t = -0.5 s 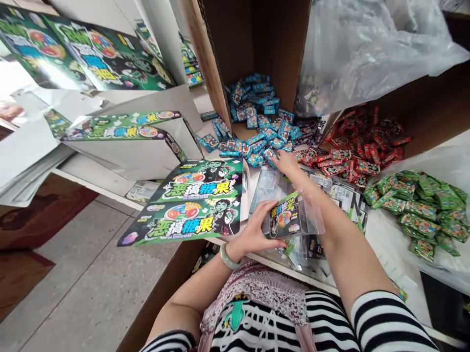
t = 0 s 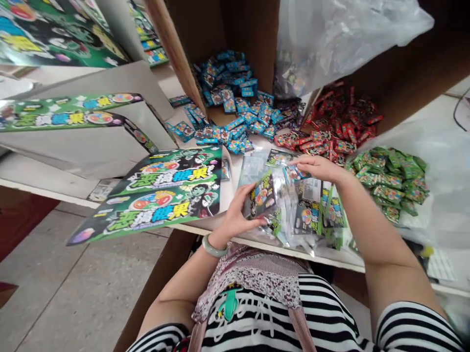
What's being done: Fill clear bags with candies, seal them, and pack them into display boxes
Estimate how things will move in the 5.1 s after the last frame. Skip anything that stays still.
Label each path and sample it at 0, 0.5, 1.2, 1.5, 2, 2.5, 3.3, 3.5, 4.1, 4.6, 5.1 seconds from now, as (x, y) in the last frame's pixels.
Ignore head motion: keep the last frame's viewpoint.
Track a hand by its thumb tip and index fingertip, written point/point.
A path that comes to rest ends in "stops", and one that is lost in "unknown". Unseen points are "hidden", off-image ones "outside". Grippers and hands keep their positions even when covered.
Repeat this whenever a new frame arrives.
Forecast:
clear bag with green and black print: (263, 197) (282, 203) (298, 214) (297, 208) (311, 225) (302, 244) (306, 240) (305, 242) (307, 247) (304, 240) (307, 242)
small blue candy box: (295, 172) (320, 208) (327, 220) (326, 211) hidden hidden hidden hidden hidden hidden hidden
left hand: (268, 224)/(258, 183) (279, 226)/(277, 190) (287, 235)/(290, 198) (285, 228)/(284, 193) (302, 226)/(295, 197) (300, 232)/(299, 214) (308, 224)/(305, 218) (309, 218)/(305, 219) (304, 230)/(303, 226) (295, 219)/(297, 216) (299, 220)/(298, 218)
right hand: (293, 166)/(285, 166) (319, 221)/(318, 193) (313, 235)/(306, 201) (314, 221)/(312, 201) (327, 220)/(335, 202) (315, 231)/(319, 223) (320, 229)/(321, 227) (320, 222)/(319, 219) (316, 232)/(314, 233) (383, 235)/(378, 231) (394, 238)/(391, 239)

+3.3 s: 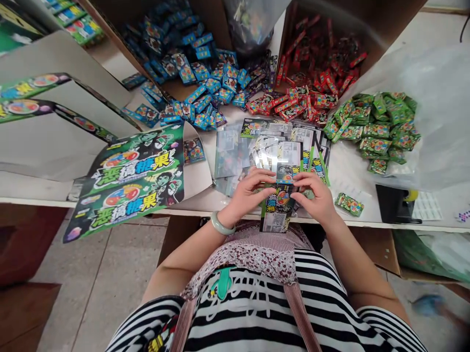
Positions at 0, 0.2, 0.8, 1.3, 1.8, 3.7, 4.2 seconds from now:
clear bag with green and black print: (278, 203) (277, 205) (279, 209) (282, 205) (284, 206) hidden (173, 160)
green display box with white interior: (143, 176) (143, 176) (143, 176) (143, 176) (143, 176) (157, 165) (158, 132)
left hand: (276, 187)/(274, 182) (277, 181)/(274, 183) (274, 193)/(274, 190) (269, 186)/(269, 183) (272, 186)/(271, 184) (166, 170)/(178, 159) (184, 170)/(185, 157)
right hand: (292, 190)/(293, 189) (290, 183)/(291, 181) (288, 194)/(286, 195) (366, 189)/(363, 186) (373, 188)/(371, 190) (168, 121)/(165, 122) (161, 92)/(171, 108)

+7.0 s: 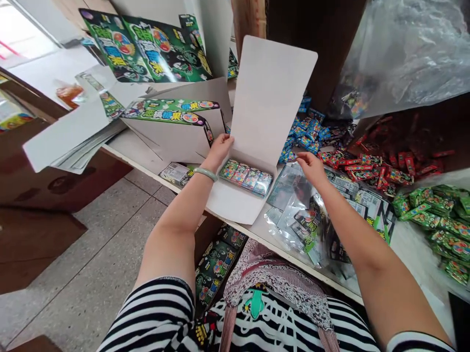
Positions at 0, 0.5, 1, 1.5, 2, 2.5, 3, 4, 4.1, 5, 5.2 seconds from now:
clear bag with green and black print: hidden hidden (305, 215) (314, 219) (320, 223) (336, 227) (331, 216) (341, 257) (344, 261) (349, 276) (352, 278)
left hand: (234, 139)/(233, 138) (262, 182)/(261, 169) (294, 215)/(291, 199) (296, 214)/(298, 213) (305, 222)/(308, 215) (321, 228)/(328, 212) (328, 212)/(325, 205) (346, 244)/(337, 205) (346, 251)/(343, 219) (359, 245)/(350, 238) (359, 248)/(349, 250)
right hand: (294, 158)/(293, 156) (288, 190)/(292, 170) (311, 192)/(307, 186) (338, 201)/(332, 187) (337, 209)/(341, 209) (350, 228)/(338, 227) (341, 229)/(335, 218) (360, 255)/(373, 233) (365, 252)/(376, 234) (367, 253)/(367, 248) (369, 258)/(367, 261)

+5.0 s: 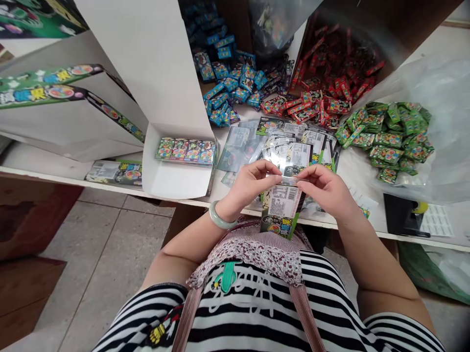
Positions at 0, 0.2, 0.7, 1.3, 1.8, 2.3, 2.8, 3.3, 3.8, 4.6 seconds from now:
clear bag with green and black print: (281, 208) (282, 209) (282, 208) (284, 206) (283, 208) (289, 207) (283, 207) (284, 207) (263, 183) (283, 169)
small green candy box: hidden hidden hidden hidden hidden hidden hidden hidden (383, 153) (345, 159)
left hand: (284, 179)/(279, 176) (281, 181)/(277, 186) (284, 188)/(282, 187) (279, 179)/(280, 180) (281, 183)/(279, 180) (290, 185)/(286, 182) (281, 177)/(284, 181) (288, 183)/(283, 176) (252, 154)/(247, 148) (269, 184)/(270, 152)
right hand: (294, 183)/(297, 180) (295, 187)/(297, 190) (304, 191)/(300, 184) (361, 195)/(359, 196) (361, 193)/(359, 194) (345, 182)/(344, 185) (289, 177)/(293, 181) (285, 177)/(289, 179) (381, 148)/(383, 144) (341, 161)/(337, 154)

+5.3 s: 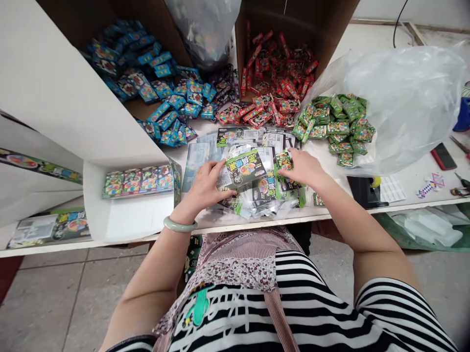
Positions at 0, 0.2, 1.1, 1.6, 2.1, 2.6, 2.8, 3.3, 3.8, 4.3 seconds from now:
clear bag with green and black print: (242, 169) (236, 168) (245, 186) (246, 190) (244, 186) (244, 191) (247, 190) (232, 179) (223, 179) (225, 179)
small green candy box: (284, 161) (280, 166) (275, 184) (277, 185) (274, 177) (273, 188) (273, 185) hidden hidden hidden
left hand: (234, 192)/(226, 160) (230, 193)/(220, 159) (231, 203)/(230, 171) (233, 212)/(233, 176) (233, 209)/(229, 173) (234, 211)/(230, 174) (235, 211)/(231, 174) (229, 203)/(216, 169) (221, 200)/(204, 168) (223, 200)/(208, 169)
right hand: (280, 170)/(287, 153) (289, 172)/(275, 159) (282, 195)/(265, 177) (285, 195)/(269, 182) (276, 190)/(265, 171) (277, 199)/(265, 185) (270, 200)/(259, 172) (272, 133)/(269, 129) (263, 118)/(259, 115) (247, 126)/(255, 116)

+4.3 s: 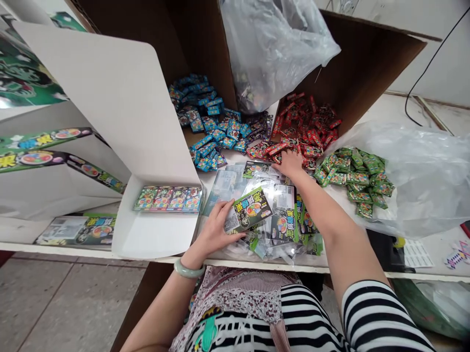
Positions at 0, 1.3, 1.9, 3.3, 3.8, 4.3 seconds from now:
clear bag with green and black print: (249, 210) (255, 218) (262, 222) (248, 209) (237, 200) (236, 198)
small red candy box: (288, 154) (301, 212) (303, 212) hidden hidden hidden
left hand: (243, 231)/(236, 198) (245, 238)/(243, 203) (248, 243)/(250, 206) (241, 240)/(239, 199) (233, 226)/(229, 195) (235, 222)/(230, 193)
right hand: (273, 161)/(282, 153) (298, 229)/(296, 200) (301, 227)/(294, 202) (250, 129)/(254, 125) (248, 118)/(257, 117) (244, 126)/(248, 122)

